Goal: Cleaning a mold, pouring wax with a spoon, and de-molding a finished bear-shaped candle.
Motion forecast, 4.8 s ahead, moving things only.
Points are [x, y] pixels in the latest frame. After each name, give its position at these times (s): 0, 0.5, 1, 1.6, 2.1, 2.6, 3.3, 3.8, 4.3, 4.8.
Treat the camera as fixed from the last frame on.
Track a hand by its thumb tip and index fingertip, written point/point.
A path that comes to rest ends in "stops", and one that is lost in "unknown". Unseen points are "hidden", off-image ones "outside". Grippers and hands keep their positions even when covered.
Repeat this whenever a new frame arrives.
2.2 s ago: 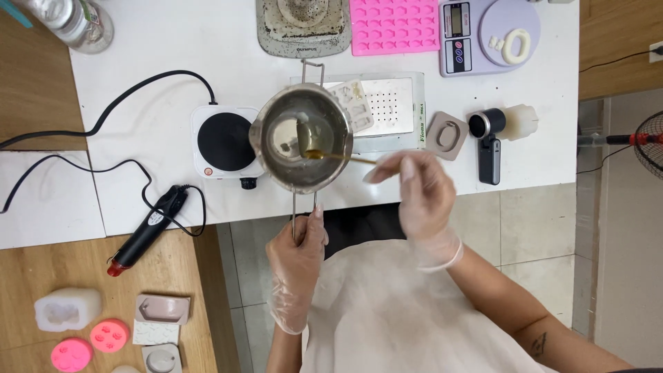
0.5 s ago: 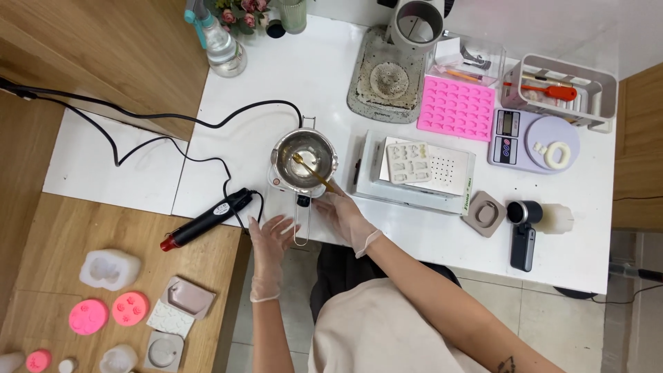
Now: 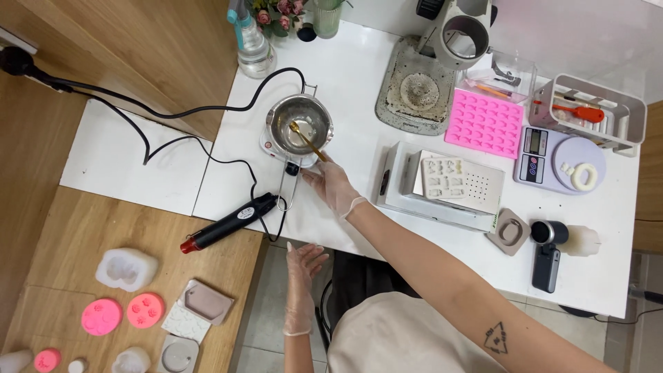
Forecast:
steel melting pot with wire handle: [300, 125] [270, 99] [302, 125] stops
gold spoon: [308, 142] [278, 118] [309, 141] stops
white electric hot plate: [296, 139] [272, 112] [305, 136] stops
black handheld fan: [547, 250] [547, 250] [547, 250] [544, 258] [600, 276] [595, 282] [562, 255] [543, 216] [568, 190] [562, 184]
left hand: [287, 249]/[317, 245] [292, 248]/[311, 244] [361, 242]/[378, 249] [431, 265]/[432, 269] outside/[606, 243] outside [481, 221]/[483, 199] [459, 245]/[450, 235] [452, 249]/[446, 241] [471, 239]/[443, 194]
right hand: [318, 166]/[316, 148] [291, 140]/[293, 133] [461, 269]/[433, 271] [547, 277]/[558, 280] [637, 309]/[625, 307] [631, 320]/[607, 312] [610, 296]/[553, 283] [545, 254]/[569, 242] [575, 228]/[610, 216] [567, 224]/[610, 209]

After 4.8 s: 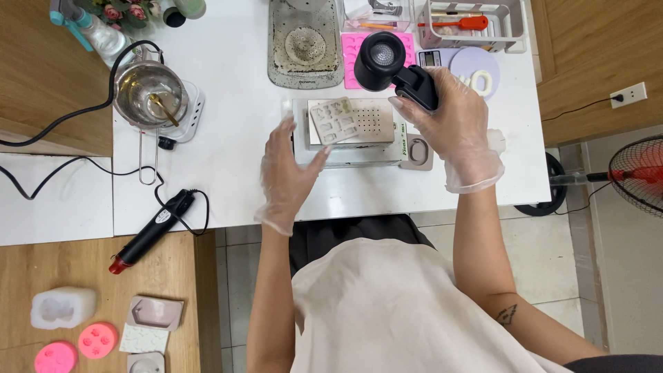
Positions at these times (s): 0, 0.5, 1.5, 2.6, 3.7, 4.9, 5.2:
black handheld fan: [397, 74] [403, 74] [396, 80] [404, 127] [409, 114] [398, 106] [378, 115]
pale gray multi-cavity silicone mold: [334, 120] [335, 116] [336, 118] [337, 118] [342, 109] [341, 110] [338, 114]
left hand: [331, 149]/[291, 115] [349, 145]/[319, 91] [332, 150]/[343, 94] [371, 143]/[307, 114] [360, 141]/[323, 95] [353, 140]/[333, 86] [342, 143]/[342, 89]
right hand: [394, 103]/[419, 76] [397, 104]/[422, 79] [394, 113]/[416, 81] [397, 161]/[418, 128] [405, 132]/[423, 116] [401, 132]/[396, 108] [385, 137]/[383, 116]

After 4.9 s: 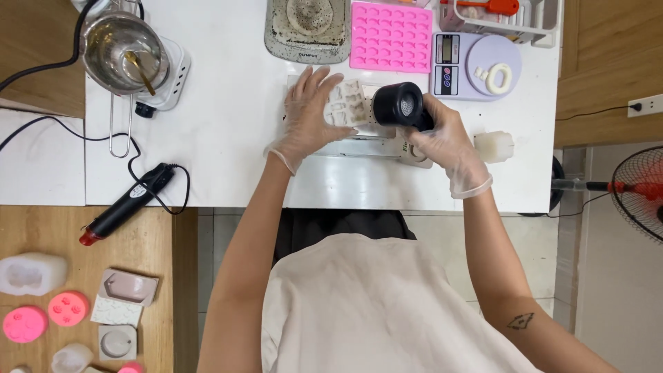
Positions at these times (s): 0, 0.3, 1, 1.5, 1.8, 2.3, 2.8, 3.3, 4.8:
black handheld fan: [407, 109] [385, 113] [384, 104] stops
right hand: [406, 135]/[404, 109] [389, 137]/[389, 115] [383, 127]/[380, 112] [383, 131]/[382, 113] [384, 127]/[382, 111] [382, 126]/[378, 103] [384, 127]/[376, 103] [385, 126]/[379, 102] [382, 129]/[382, 111]

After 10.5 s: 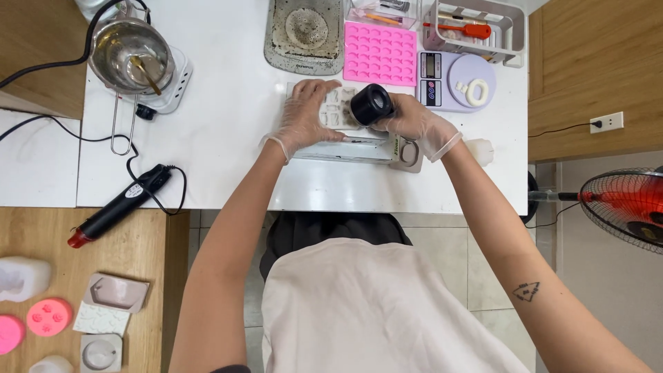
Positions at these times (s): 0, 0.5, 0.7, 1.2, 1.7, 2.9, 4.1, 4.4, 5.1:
black handheld fan: [376, 106] [390, 102] [404, 102] [372, 106] [359, 108] [372, 120] [361, 119] [361, 120] [393, 111]
pale gray multi-cavity silicone mold: [340, 109] [337, 109] [331, 113] [323, 116] [321, 118] [331, 121] [353, 141] [353, 141] [349, 130]
left hand: [343, 141]/[338, 83] [344, 144]/[334, 84] [344, 143]/[324, 90] [350, 129]/[291, 104] [345, 137]/[287, 112] [333, 148]/[307, 96] [363, 101]/[341, 89] [361, 98]/[337, 93] [361, 150]/[327, 94]
right hand: [374, 130]/[372, 116] [383, 118]/[374, 104] [395, 113]/[391, 109] [372, 126]/[372, 95] [362, 129]/[365, 102] [374, 129]/[375, 85] [372, 154]/[371, 118] [376, 147]/[377, 129] [395, 128]/[402, 127]

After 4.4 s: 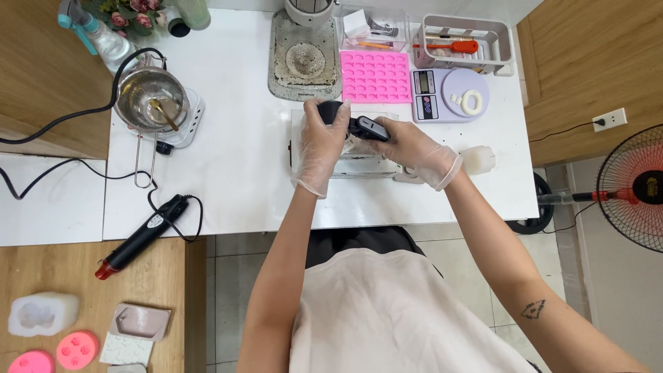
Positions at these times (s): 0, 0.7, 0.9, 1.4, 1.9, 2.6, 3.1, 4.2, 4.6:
black handheld fan: [350, 121] [381, 113] [378, 112] [371, 115] [370, 114] [383, 115] stops
pale gray multi-cavity silicone mold: [349, 146] [342, 135] [343, 136] [343, 135] [344, 133] [343, 138] [343, 138] [343, 138] hidden
translucent white silicone candle mold: [478, 160] [478, 160] [478, 160] [478, 160] [478, 160] [478, 160] [476, 161] [447, 181] [419, 138]
left hand: [350, 103]/[328, 102] [355, 152]/[319, 103] [347, 162]/[322, 118] [356, 155]/[326, 118] [349, 155]/[330, 113] [337, 152]/[307, 113] [360, 201]/[342, 165] [435, 158]/[434, 125] [424, 143]/[382, 120]
right hand: [369, 148]/[370, 132] [387, 131]/[394, 130] [381, 131]/[384, 135] [364, 139]/[389, 125] [362, 138]/[385, 124] [506, 144]/[534, 145] [467, 172]/[496, 157] [442, 166]/[557, 93] [470, 132]/[426, 118]

